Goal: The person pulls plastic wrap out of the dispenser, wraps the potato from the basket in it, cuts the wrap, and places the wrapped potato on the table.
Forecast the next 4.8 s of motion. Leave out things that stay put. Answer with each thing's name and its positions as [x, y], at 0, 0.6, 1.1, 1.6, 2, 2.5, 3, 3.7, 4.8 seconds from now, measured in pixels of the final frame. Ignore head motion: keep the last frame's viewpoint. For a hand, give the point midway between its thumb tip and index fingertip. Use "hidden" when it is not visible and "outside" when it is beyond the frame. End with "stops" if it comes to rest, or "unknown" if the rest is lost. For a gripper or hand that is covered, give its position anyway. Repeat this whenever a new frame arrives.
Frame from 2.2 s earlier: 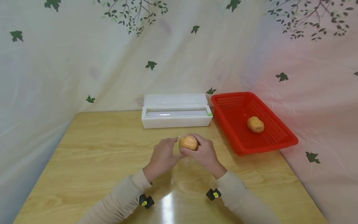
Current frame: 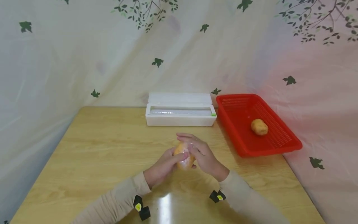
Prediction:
plastic-wrapped potato: [184, 156] [172, 153] [171, 149] [164, 147] [143, 137] [131, 122] [138, 116] [140, 117] [136, 116]
left hand: [190, 152] [180, 145] [179, 142] [170, 139] [146, 131] [132, 118] [139, 113] [136, 113] [160, 112]
right hand: [180, 142] [171, 151] [177, 147] [171, 148] [179, 149] [189, 143] [211, 141] [215, 141] [202, 113]

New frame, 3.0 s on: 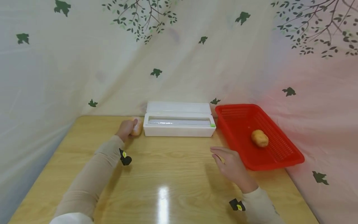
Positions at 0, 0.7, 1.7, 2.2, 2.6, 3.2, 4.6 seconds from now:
sheet of clear plastic wrap: hidden hidden hidden [181, 123] [180, 121] [181, 120] [181, 114]
left hand: [137, 123] [134, 122] [159, 121] [159, 123] [159, 122] [158, 118] [155, 108]
right hand: [210, 153] [215, 153] [201, 123] [201, 122] [202, 121] [205, 119] [210, 110]

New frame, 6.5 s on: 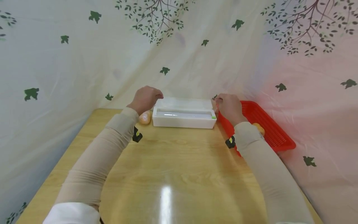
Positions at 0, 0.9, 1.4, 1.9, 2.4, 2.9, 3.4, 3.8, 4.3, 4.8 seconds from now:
sheet of clear plastic wrap: [187, 106] [187, 107] [188, 109] [188, 126] [187, 138] [185, 135] [187, 127] [187, 126] [188, 127] [188, 129]
left hand: [163, 97] [161, 98] [160, 99] [160, 132] [157, 159] [158, 154] [158, 142] [158, 141] [158, 142] [157, 145]
right hand: [217, 101] [219, 101] [221, 103] [218, 138] [217, 160] [214, 155] [221, 142] [221, 141] [223, 143] [224, 146]

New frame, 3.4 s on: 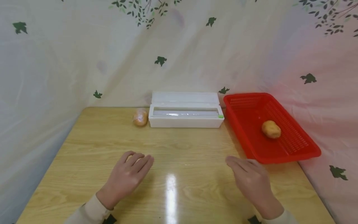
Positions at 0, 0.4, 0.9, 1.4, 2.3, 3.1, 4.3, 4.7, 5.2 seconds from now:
sheet of clear plastic wrap: [187, 140] [187, 140] [188, 143] [188, 147] [191, 154] [187, 156] [186, 155] stops
left hand: [151, 160] [150, 161] [150, 163] [149, 168] [149, 178] [151, 192] [148, 201] [152, 198] [148, 197]
right hand: [231, 161] [231, 160] [234, 165] [236, 170] [241, 180] [222, 194] [220, 208] [221, 197] [223, 196]

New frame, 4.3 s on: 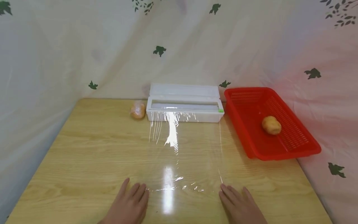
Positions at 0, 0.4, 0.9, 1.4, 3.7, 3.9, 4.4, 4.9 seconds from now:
yellow potato: [271, 125] [271, 125] [271, 125] [271, 125] [274, 128] [260, 109] [185, 158] [181, 161]
left hand: [147, 196] [150, 193] [146, 192] [170, 185] [148, 167] [147, 166] [150, 176] [150, 181]
right hand: [219, 203] [220, 193] [221, 192] [198, 185] [270, 125] [254, 112] [185, 158] [181, 165]

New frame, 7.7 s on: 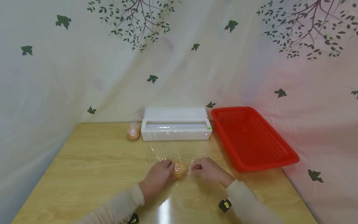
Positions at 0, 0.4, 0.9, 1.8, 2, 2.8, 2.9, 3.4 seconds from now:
yellow potato: [179, 170] [181, 168] [179, 165] [179, 158] [181, 158] [179, 154] [178, 155] [178, 149]
sheet of clear plastic wrap: [178, 155] [178, 154] [177, 149] [176, 144] [176, 144] [177, 140] stops
left hand: [175, 173] [177, 170] [176, 167] [178, 156] [180, 158] [181, 154] [180, 154] [180, 148]
right hand: [192, 170] [196, 165] [181, 165] [180, 159] [180, 159] [179, 151] [176, 152] [176, 146]

